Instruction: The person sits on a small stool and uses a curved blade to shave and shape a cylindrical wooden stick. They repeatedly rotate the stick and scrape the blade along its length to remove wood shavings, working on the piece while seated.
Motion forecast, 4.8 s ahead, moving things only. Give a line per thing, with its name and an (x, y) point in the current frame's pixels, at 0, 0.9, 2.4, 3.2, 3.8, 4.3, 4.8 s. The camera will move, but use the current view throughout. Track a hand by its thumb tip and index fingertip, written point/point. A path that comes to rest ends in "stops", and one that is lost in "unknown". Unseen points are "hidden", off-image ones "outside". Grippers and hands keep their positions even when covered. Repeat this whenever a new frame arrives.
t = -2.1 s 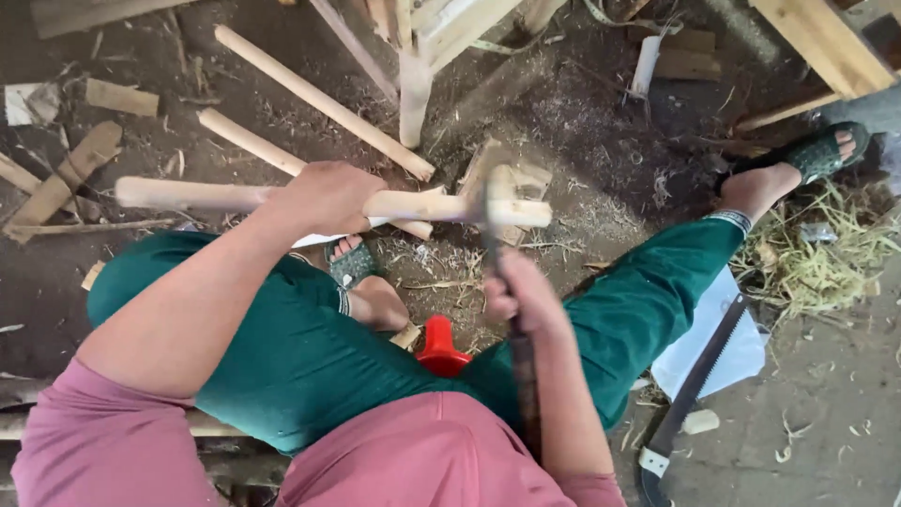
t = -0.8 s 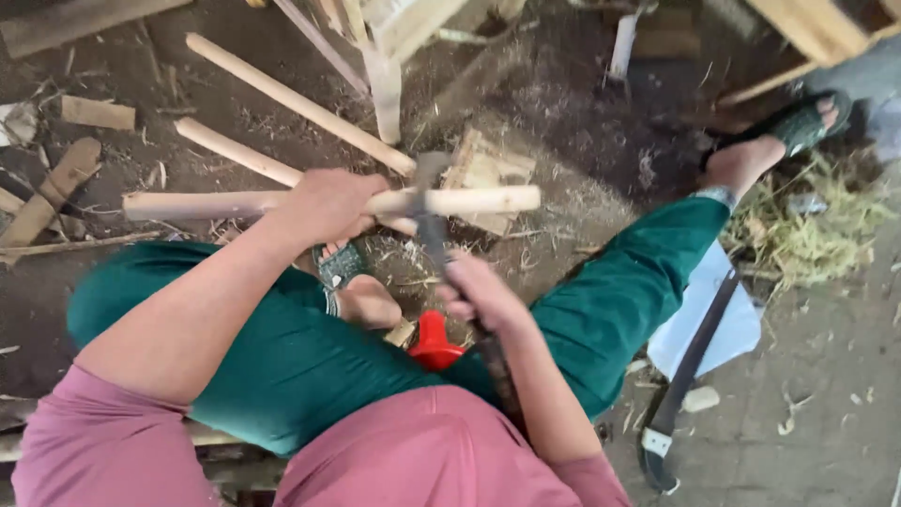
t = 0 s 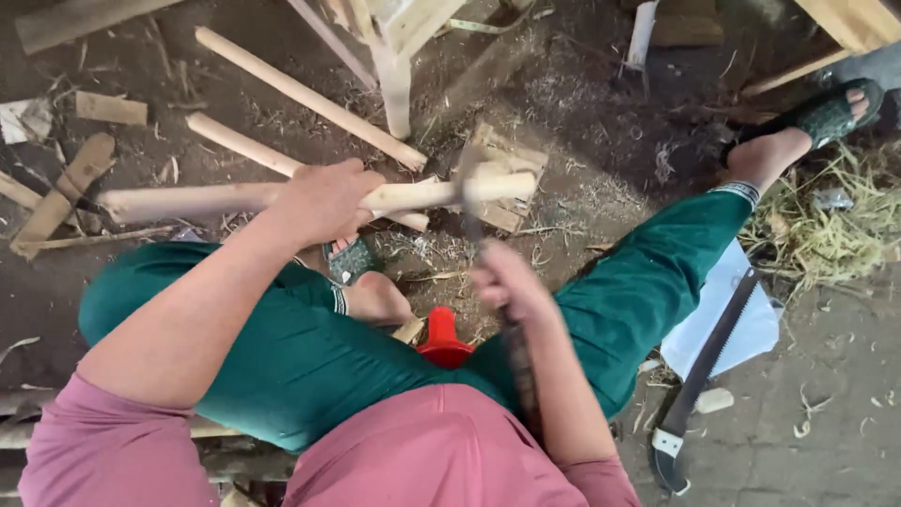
peeled wooden stick: (321, 197) (300, 176) (299, 178) (314, 201) (339, 207) (331, 211) (341, 212)
curved billhook blade with long handle: (496, 289) (540, 301) (546, 299) (537, 288) (454, 290) stops
left hand: (363, 216)/(372, 189) (362, 160)/(362, 174) (356, 168)/(355, 173) (372, 213)/(378, 195) (382, 190)/(392, 195) (380, 192)/(387, 198) (389, 201)/(402, 201)
right hand: (484, 249)/(481, 239) (540, 237)/(536, 243) (547, 232)/(540, 225) (533, 238)/(528, 222) (451, 272)/(433, 261) (455, 271)/(437, 267) (447, 273)/(434, 258)

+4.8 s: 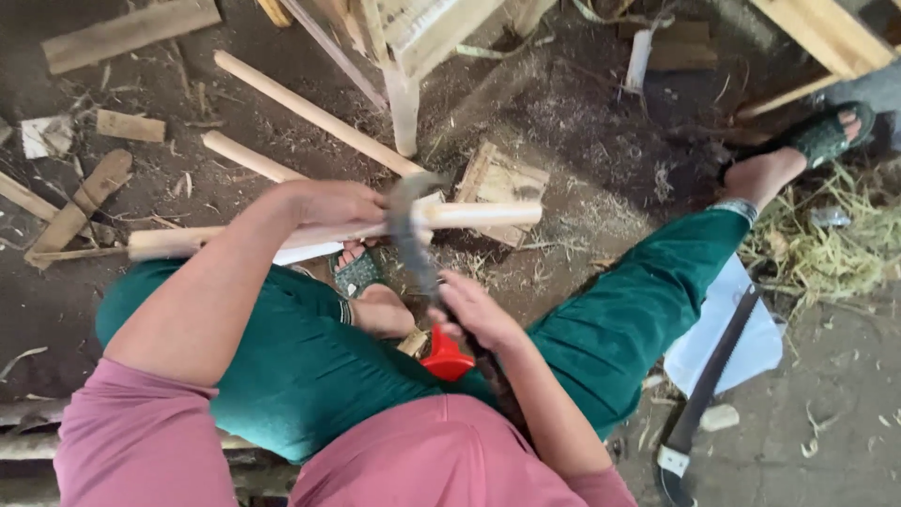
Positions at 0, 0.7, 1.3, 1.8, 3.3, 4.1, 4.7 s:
peeled wooden stick: (338, 228) (404, 121) (432, 148) (448, 159) (452, 192) (555, 171) (565, 150)
curved billhook blade with long handle: (450, 306) (562, 309) (549, 306) (603, 332) (515, 291) (521, 268) (489, 267)
left hand: (384, 217)/(397, 217) (382, 174)/(389, 136) (491, 126)/(475, 93) (490, 127)/(488, 89) (495, 158)/(496, 141) (520, 53)/(519, 110) (507, 70)/(531, 41)
right hand: (442, 285)/(429, 271) (567, 250)/(565, 248) (551, 259)/(547, 249) (609, 297)/(604, 281) (565, 224)/(563, 197) (499, 269)/(509, 247) (483, 275)/(481, 234)

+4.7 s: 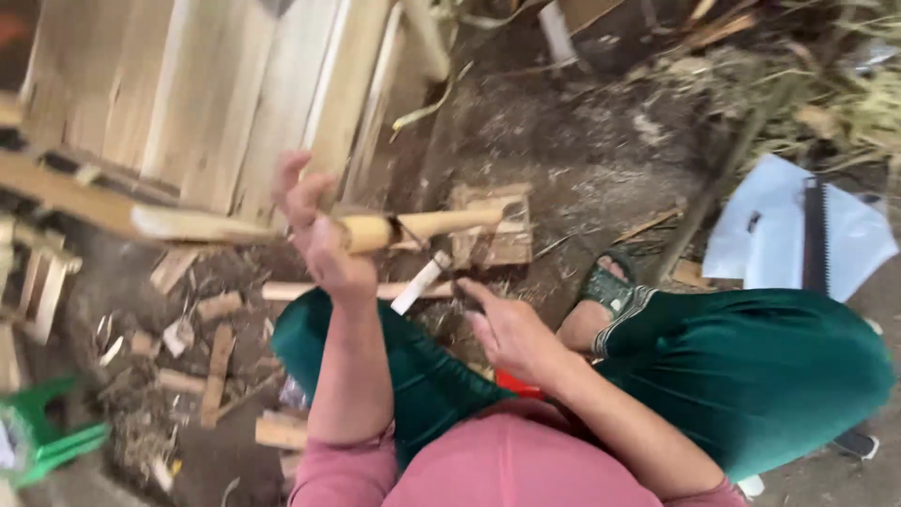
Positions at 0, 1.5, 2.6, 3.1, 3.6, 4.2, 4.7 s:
peeled wooden stick: (420, 225) (436, 224) (450, 208) (446, 206) (449, 213) stops
curved billhook blade with long handle: (479, 310) (493, 301) (492, 294) (485, 298) (510, 284) (490, 301) (503, 293)
left hand: (325, 216)/(340, 181) (360, 224)/(342, 212) (381, 235)/(365, 210) (364, 224)/(368, 195) (377, 244)/(362, 198) (379, 227)/(360, 188) (377, 215)/(347, 179)
right hand: (472, 321)/(463, 284) (487, 301)/(480, 268) (489, 310)/(478, 259) (489, 326)/(476, 270) (501, 297)/(492, 248) (490, 314)/(479, 261) (485, 304)/(472, 249)

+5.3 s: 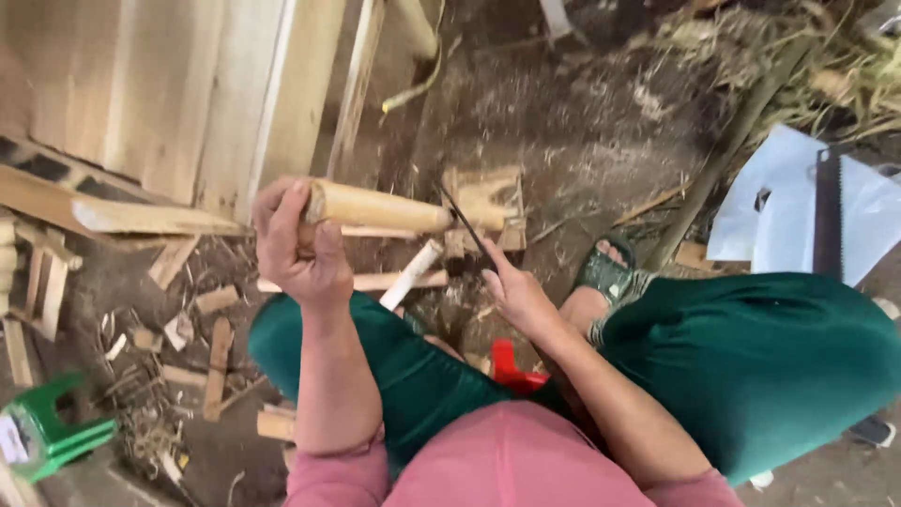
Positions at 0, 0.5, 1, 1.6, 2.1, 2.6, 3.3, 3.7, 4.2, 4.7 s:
peeled wooden stick: (408, 214) (402, 218) (397, 213) (394, 214) (389, 216) (399, 222) (388, 218) (379, 221) (373, 215) (380, 227)
curved billhook blade with long handle: (504, 282) (472, 290) (486, 284) (465, 294) (477, 288) (483, 284) (471, 290) (451, 301) (437, 306) (426, 318)
left hand: (335, 227)/(306, 186) (352, 230)/(313, 190) (349, 222)/(306, 181) (337, 217)/(284, 181) (329, 217)/(262, 193) (344, 231)/(286, 195) (340, 218)/(277, 183) (331, 217)/(261, 182) (327, 215)/(253, 179) (336, 237)/(282, 195)
right hand: (486, 279)/(480, 240) (471, 314)/(452, 263) (475, 289)/(465, 245) (464, 309)/(446, 260) (469, 287)/(459, 244) (473, 282)/(460, 241) (464, 289)/(453, 240) (446, 316)/(429, 269) (441, 325)/(425, 272) (427, 334)/(407, 286)

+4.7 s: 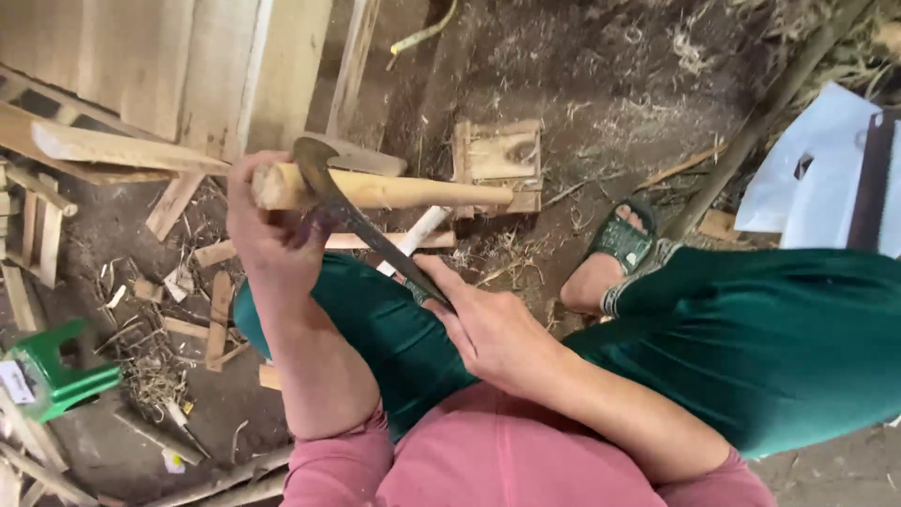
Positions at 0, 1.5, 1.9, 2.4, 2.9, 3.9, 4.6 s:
peeled wooden stick: (391, 192) (397, 197) (398, 194) (410, 204) (411, 199) (385, 198) (395, 183)
curved billhook blade with long handle: (434, 293) (507, 265) (500, 269) (515, 266) (495, 275) (513, 256) (515, 259)
left hand: (342, 199)/(285, 148) (341, 237)/(299, 205) (321, 247)/(269, 206) (334, 251)/(297, 214) (329, 232)/(306, 194) (303, 164)/(255, 170) (373, 159)/(346, 131)
right hand: (434, 310)/(415, 257) (487, 259)/(479, 212) (481, 258)/(476, 217) (493, 256)/(494, 214) (488, 279)/(478, 224) (489, 246)/(490, 212) (494, 243)/(492, 203)

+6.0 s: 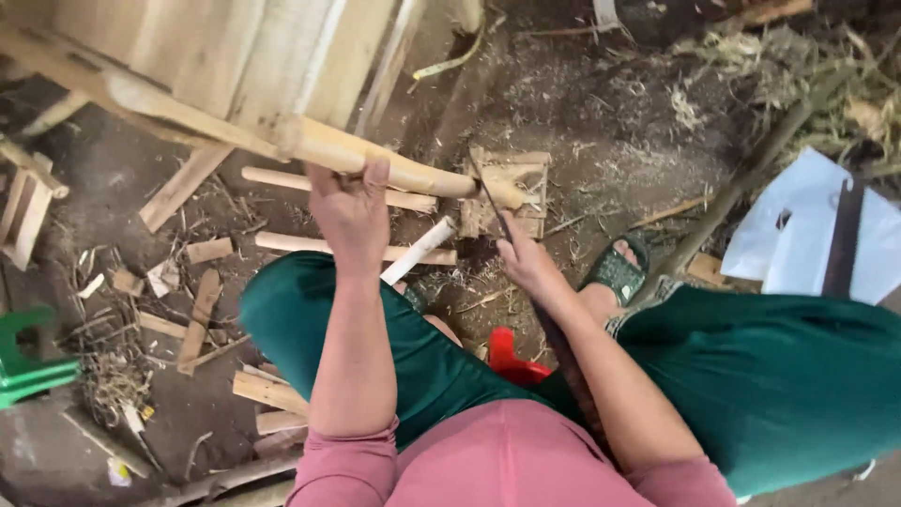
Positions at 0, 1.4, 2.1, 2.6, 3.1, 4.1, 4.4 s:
peeled wooden stick: (404, 172) (414, 170) (414, 194) (422, 190) (410, 200) (403, 210) (406, 262)
curved billhook blade with long handle: (528, 282) (550, 261) (504, 280) (505, 283) (503, 284) (543, 290) (529, 297)
left hand: (385, 159)/(323, 133) (374, 163)/(343, 142) (364, 182)/(348, 149) (366, 187)/(327, 146) (367, 176)/(340, 160) (293, 204)/(314, 204) (468, 235)/(487, 214)
right hand: (501, 243)/(502, 213) (526, 239)/(528, 210) (474, 270)/(469, 219) (480, 268)/(476, 223) (480, 277)/(474, 225) (510, 253)/(513, 224) (491, 257)/(490, 233)

